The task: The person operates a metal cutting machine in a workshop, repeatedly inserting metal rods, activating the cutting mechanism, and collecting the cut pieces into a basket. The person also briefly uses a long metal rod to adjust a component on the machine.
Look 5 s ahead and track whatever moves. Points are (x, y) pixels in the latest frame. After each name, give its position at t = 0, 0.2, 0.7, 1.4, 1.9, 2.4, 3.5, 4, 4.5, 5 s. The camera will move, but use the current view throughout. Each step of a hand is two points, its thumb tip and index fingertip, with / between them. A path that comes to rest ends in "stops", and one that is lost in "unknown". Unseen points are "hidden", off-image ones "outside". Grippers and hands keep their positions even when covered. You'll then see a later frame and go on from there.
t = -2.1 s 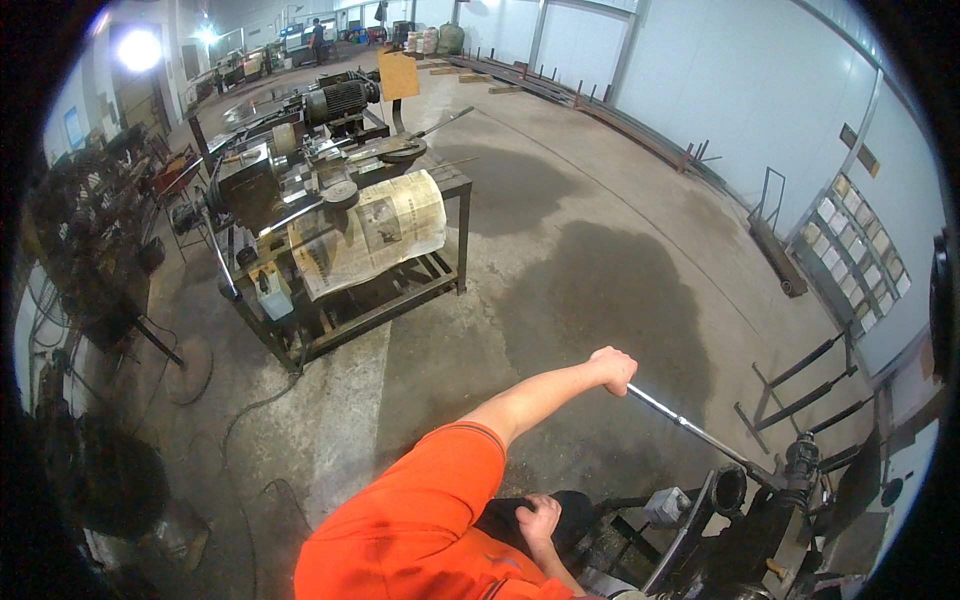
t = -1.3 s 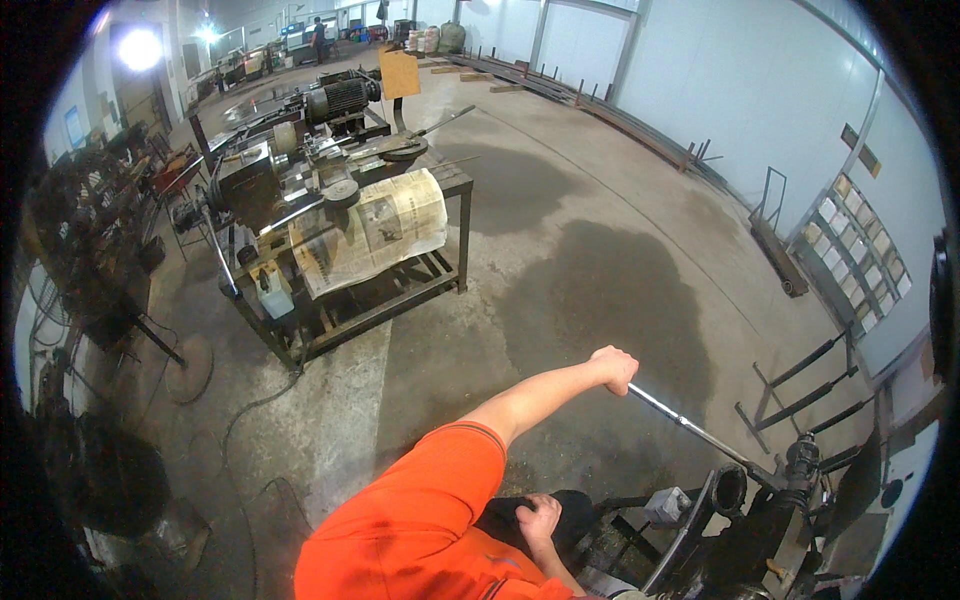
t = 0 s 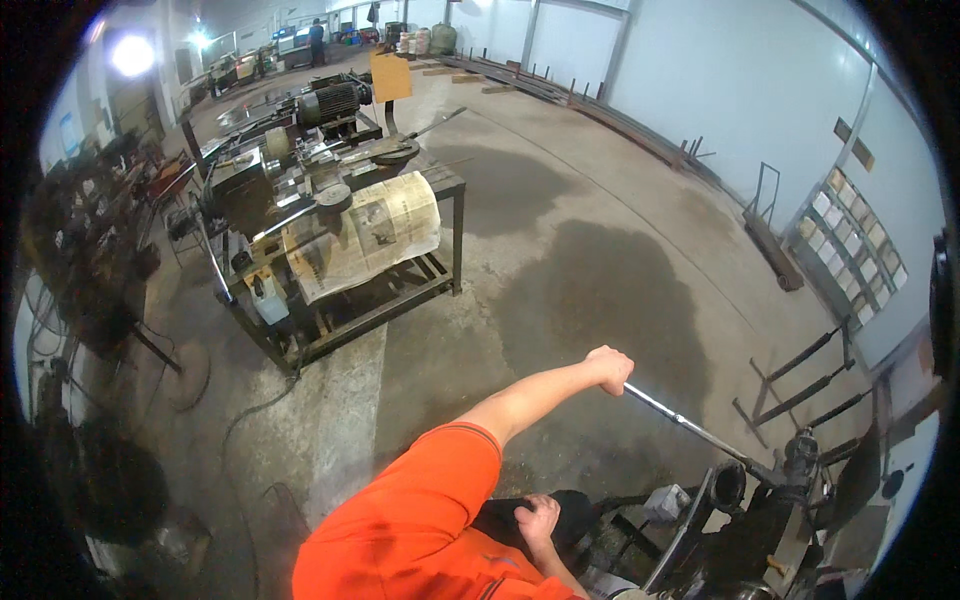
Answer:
long steel chuck clamping lever: (679, 420) (680, 420) (681, 418) (679, 418) (681, 419) (679, 418) (673, 409) (681, 396) stops
left hand: (611, 387)/(613, 382) (609, 385)/(612, 382) (610, 386)/(613, 381) (610, 383)/(613, 381) (611, 384)/(614, 381) (610, 384)/(614, 381) (598, 379)/(603, 375) (425, 484)/(424, 480) (458, 489)/(454, 483) (451, 499)/(446, 496)
right hand: (520, 508)/(527, 499) (520, 509)/(526, 500) (521, 509)/(527, 500) (522, 509)/(527, 499) (522, 509)/(527, 500) (520, 507)/(526, 499) (544, 550)/(552, 535) (544, 529)/(559, 511) (568, 557)/(566, 560) (539, 573)/(543, 576)

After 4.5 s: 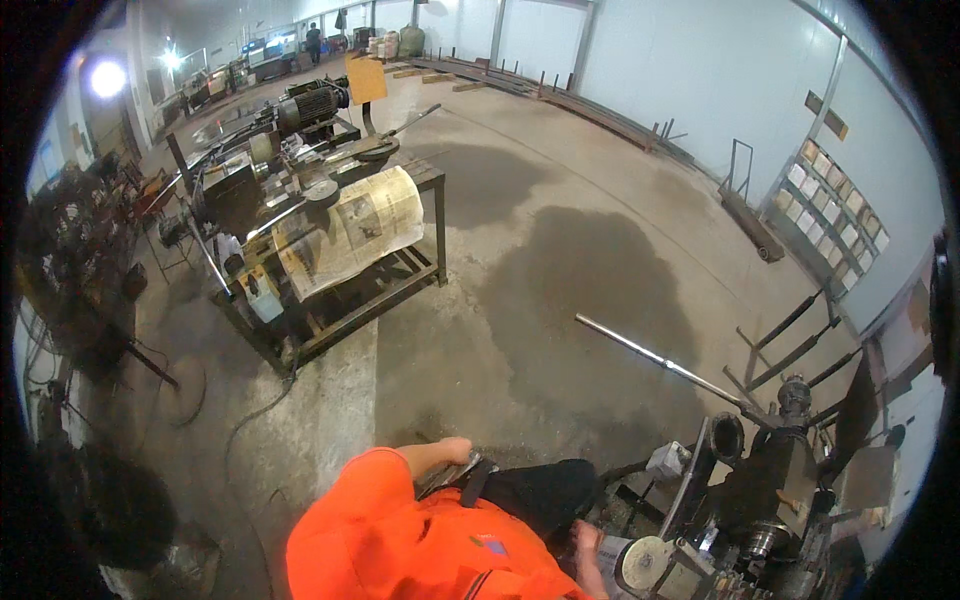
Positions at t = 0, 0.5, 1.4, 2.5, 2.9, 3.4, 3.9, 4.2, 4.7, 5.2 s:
long steel chuck clamping lever: (667, 364) (667, 364) (667, 364) (667, 364) (714, 353) (695, 371) (687, 366) (693, 370) (712, 387) (712, 387)
left hand: (461, 467)/(457, 462) (456, 479)/(451, 477) (461, 479)/(453, 475) (728, 424)/(743, 421) (701, 372)/(700, 367) (670, 366)/(685, 361) (653, 359)/(660, 356) (654, 360)/(664, 354) (708, 458)/(725, 458) outside
right hand: (578, 526)/(576, 530) (551, 546)/(555, 549) (542, 548)/(547, 555) outside/(540, 599) outside outside outside outside outside outside

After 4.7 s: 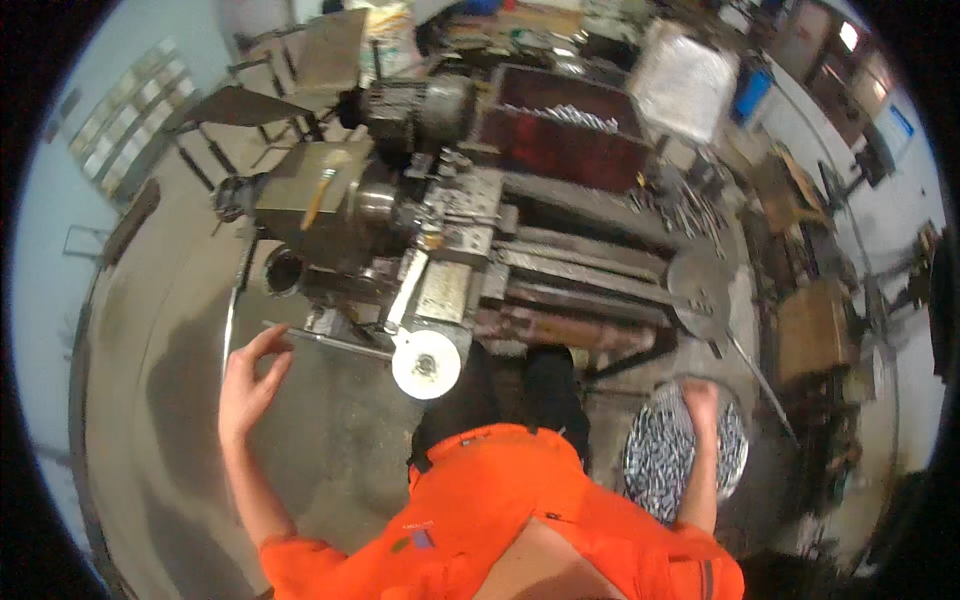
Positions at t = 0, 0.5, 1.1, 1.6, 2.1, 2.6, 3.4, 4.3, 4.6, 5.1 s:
long steel chuck clamping lever: (231, 318) (231, 318) (231, 318) (216, 364) (232, 362) (203, 352) (194, 324) (190, 333) stops
small cylindrical metal workpiece: hidden (503, 319) (466, 299) (415, 209) (418, 206) hidden hidden (410, 206) stops
left hand: (289, 358)/(285, 328) (507, 324)/(497, 332) (458, 295)/(457, 313) (231, 329)/(224, 305) (242, 395)/(230, 387) (200, 391)/(198, 388) (180, 373)/(176, 367) (308, 315)/(308, 312) (300, 337)/(293, 320) (276, 314)/(280, 327)
right hand: (682, 394)/(682, 392) (523, 364)/(506, 333) (486, 335)/(462, 321) (424, 219)/(426, 208) (419, 208)/(425, 203) (428, 204)/(428, 202) (429, 208)/(441, 204) (641, 381)/(637, 364) (711, 371)/(720, 350) (760, 402)/(769, 393)

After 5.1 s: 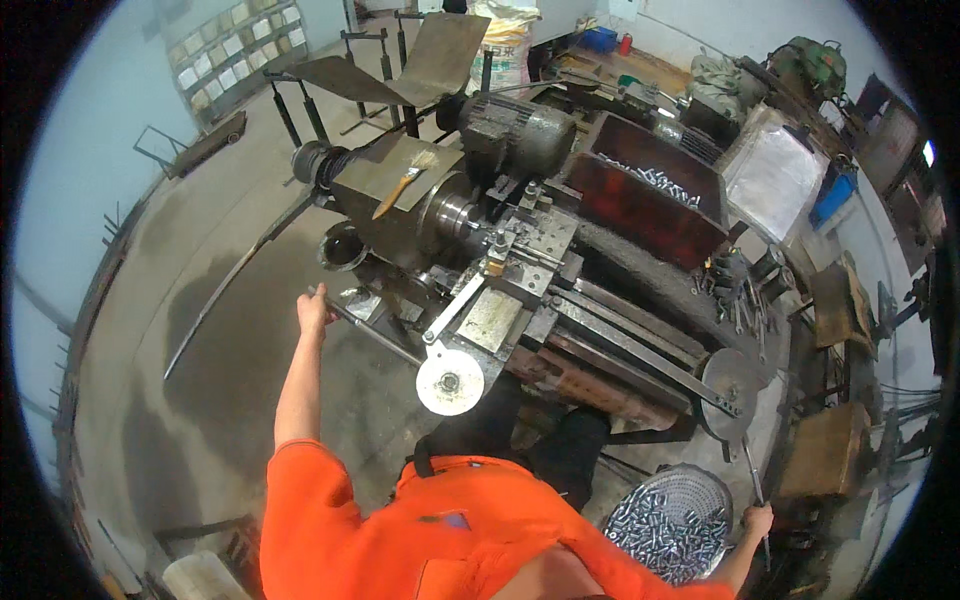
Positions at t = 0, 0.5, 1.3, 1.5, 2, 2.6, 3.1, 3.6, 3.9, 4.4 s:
cross-slide lever with pale disc: (365, 327) (371, 326) (370, 325) (370, 325) (371, 324) (375, 328) (351, 405) (348, 421) stops
carriage feed lever with grey disc: (759, 499) (729, 528) (726, 528) (724, 533) (722, 519) (783, 474) (764, 496) (746, 513) (735, 517) (729, 522)
left hand: (328, 284)/(328, 297) (345, 290)/(340, 292) (344, 288)/(339, 291) (345, 287)/(339, 290) (345, 286)/(345, 290) (351, 291)/(345, 288) (309, 388)/(301, 410) (303, 411)/(301, 435) stops
right hand: (754, 515)/(766, 509) (709, 567)/(717, 570) (699, 575)/(704, 582) (697, 577)/(703, 584) (704, 544)/(721, 542) (779, 472)/(785, 471) (758, 503)/(765, 505) (742, 520)/(747, 528) (728, 531)/(733, 539) (724, 533)/(728, 543)

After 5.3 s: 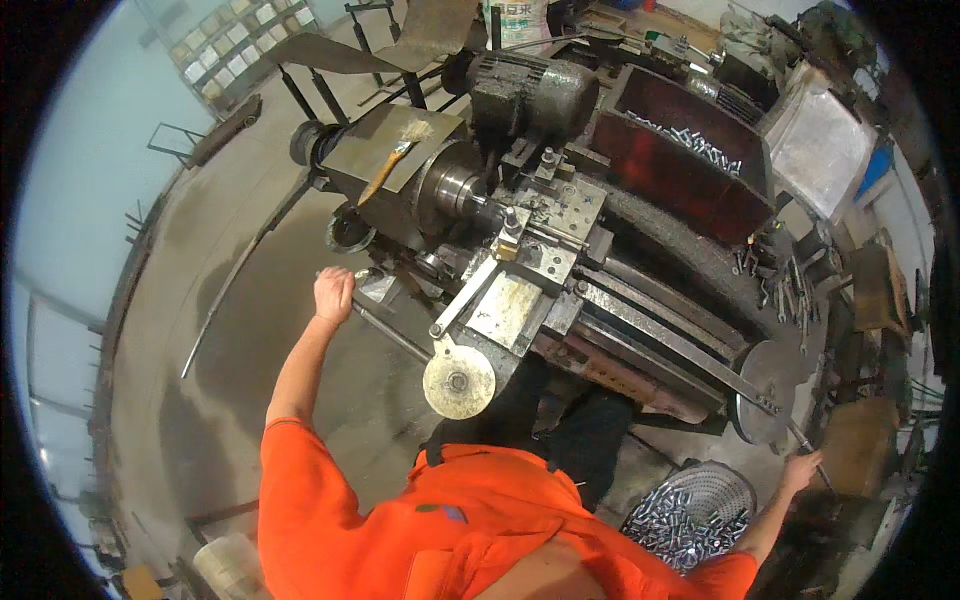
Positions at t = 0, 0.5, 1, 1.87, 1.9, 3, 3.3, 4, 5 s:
long steel chuck clamping lever: (235, 270) (235, 270) (235, 270) (265, 290) (265, 290) (269, 297) stops
carriage feed lever with grey disc: (809, 450) (802, 486) stops
small cylindrical metal workpiece: (480, 199) (480, 199) (480, 199) hidden hidden (526, 357) (538, 357) (542, 355) hidden
left hand: (355, 272)/(353, 279) (374, 280)/(364, 268) (385, 282)/(378, 281) (245, 308)/(247, 321) (249, 313)/(250, 326) (517, 338)/(545, 347) (528, 341)/(556, 350) (536, 338)/(549, 365) (384, 194)/(371, 169)
right hand: (799, 468)/(821, 460) (730, 499)/(741, 489) (735, 469)/(745, 452) (490, 216)/(497, 200) (489, 215)/(496, 200) (536, 401)/(522, 366) (547, 400)/(537, 366) (551, 395)/(543, 365) (641, 316)/(635, 274)

